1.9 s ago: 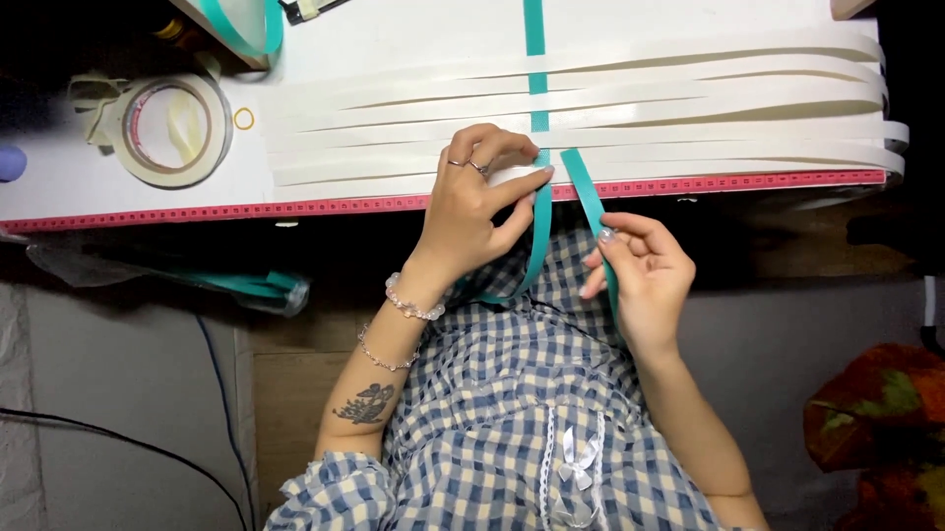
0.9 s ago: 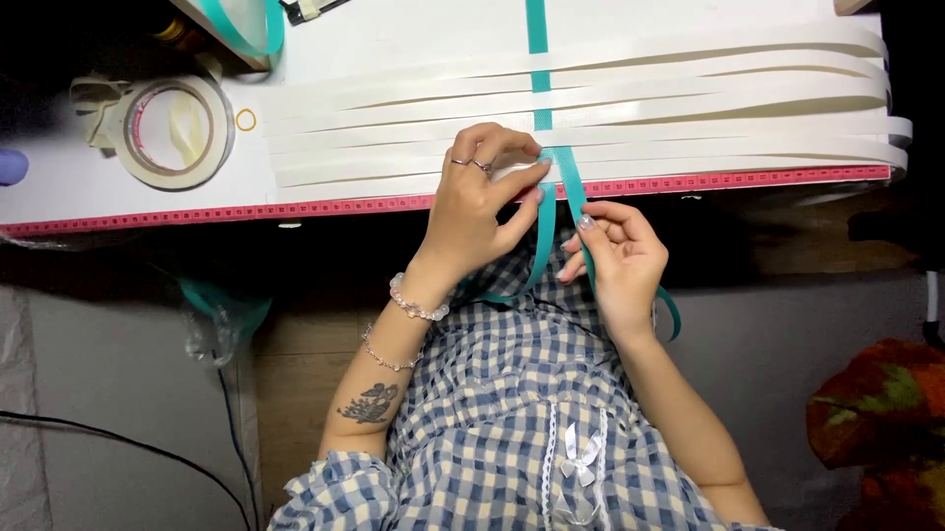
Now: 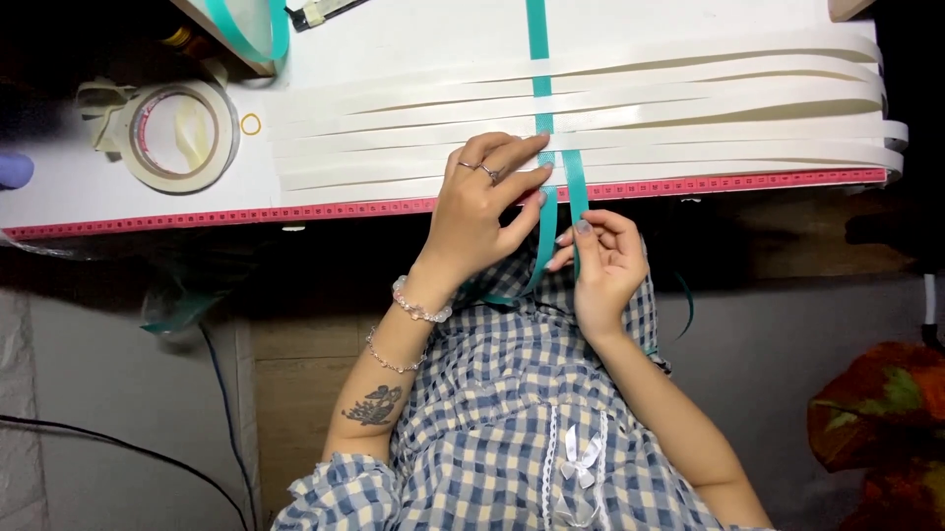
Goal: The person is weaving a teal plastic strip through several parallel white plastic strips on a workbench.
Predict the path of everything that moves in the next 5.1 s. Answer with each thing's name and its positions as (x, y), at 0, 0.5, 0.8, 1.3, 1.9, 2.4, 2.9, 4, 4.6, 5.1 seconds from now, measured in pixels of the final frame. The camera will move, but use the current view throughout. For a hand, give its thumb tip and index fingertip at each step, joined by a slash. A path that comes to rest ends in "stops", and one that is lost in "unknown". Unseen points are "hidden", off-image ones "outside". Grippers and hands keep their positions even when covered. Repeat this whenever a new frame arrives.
teal plastic strip: (579, 207) (576, 186) (578, 180) (582, 181) (577, 176) (577, 180) (583, 206) (583, 198) (582, 197) (578, 192)
left hand: (544, 193)/(549, 177) (543, 193)/(549, 176) (534, 158)/(549, 133) (543, 112)/(554, 98) (547, 110)/(551, 97) (544, 113)/(551, 87) (544, 114)/(547, 87) (541, 108)/(563, 87) (540, 98)/(566, 97) (534, 84)/(565, 98)
right hand: (585, 220)/(589, 214) (586, 201)/(604, 199) (585, 193)/(604, 208) (586, 194)/(601, 213) (580, 188)/(593, 205) (577, 191)/(586, 185) (601, 246)/(601, 229) (589, 234)/(596, 232) (590, 226)/(597, 225) (587, 225)/(595, 223)

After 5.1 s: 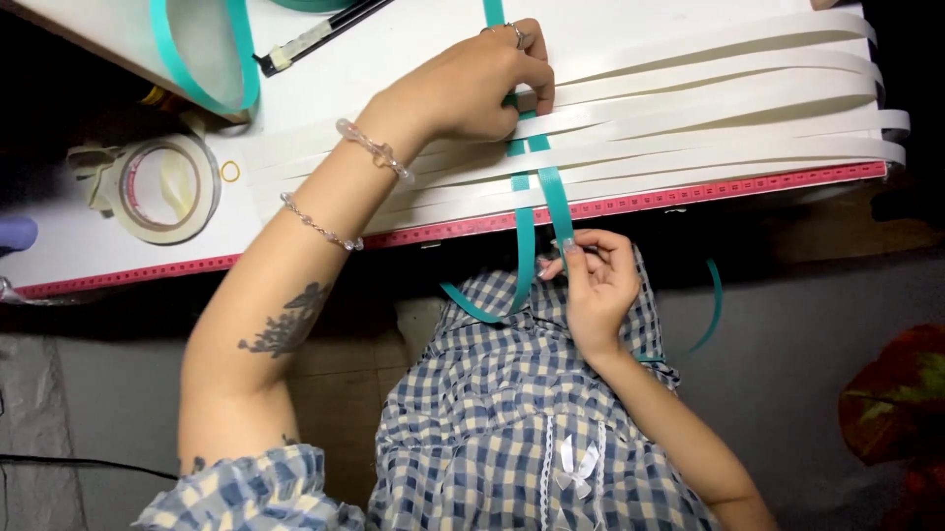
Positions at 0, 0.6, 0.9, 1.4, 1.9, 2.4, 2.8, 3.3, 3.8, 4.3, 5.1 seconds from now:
left hand: (503, 107)/(536, 118) (506, 110)/(529, 125) (495, 97)/(532, 112) (504, 100)/(540, 87) (494, 62)/(519, 55) (513, 80)/(519, 82) (495, 101)/(549, 110) (527, 100)/(531, 108) (525, 83)/(533, 93) (473, 69)/(510, 61) (532, 185)/(541, 122)
right hand: (570, 244)/(577, 241) (570, 247)/(577, 242) (567, 245)/(574, 241) (557, 247)/(566, 235) (568, 235)/(582, 239) (567, 236)/(576, 238) (566, 236)/(575, 239) (562, 236)/(571, 238) (559, 233)/(567, 237) (562, 216)/(580, 230) (540, 238)/(548, 212)

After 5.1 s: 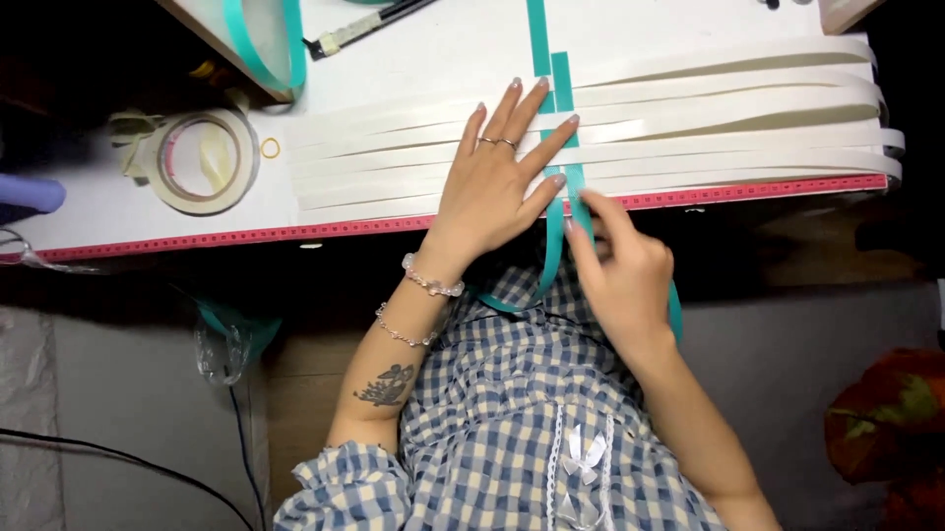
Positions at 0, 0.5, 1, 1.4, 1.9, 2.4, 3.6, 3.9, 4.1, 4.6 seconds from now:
teal plastic strip: (577, 195) (579, 215) (579, 214) (574, 202) (576, 228) (574, 223) (574, 226) (574, 225) (580, 225) (652, 299)
left hand: (564, 175)/(577, 117) (566, 176)/(568, 108) (564, 176)/(569, 109) (584, 226)/(570, 109) (580, 199)/(569, 109) (583, 205)/(562, 102) stops
right hand: (572, 223)/(580, 200) (580, 261)/(583, 244) (591, 268)/(598, 259) (580, 227)/(584, 233) (591, 276)/(584, 283) (580, 227)/(570, 239) (582, 252)/(570, 267) (581, 238)/(570, 243) (584, 242)/(576, 245) (727, 459)/(709, 450)

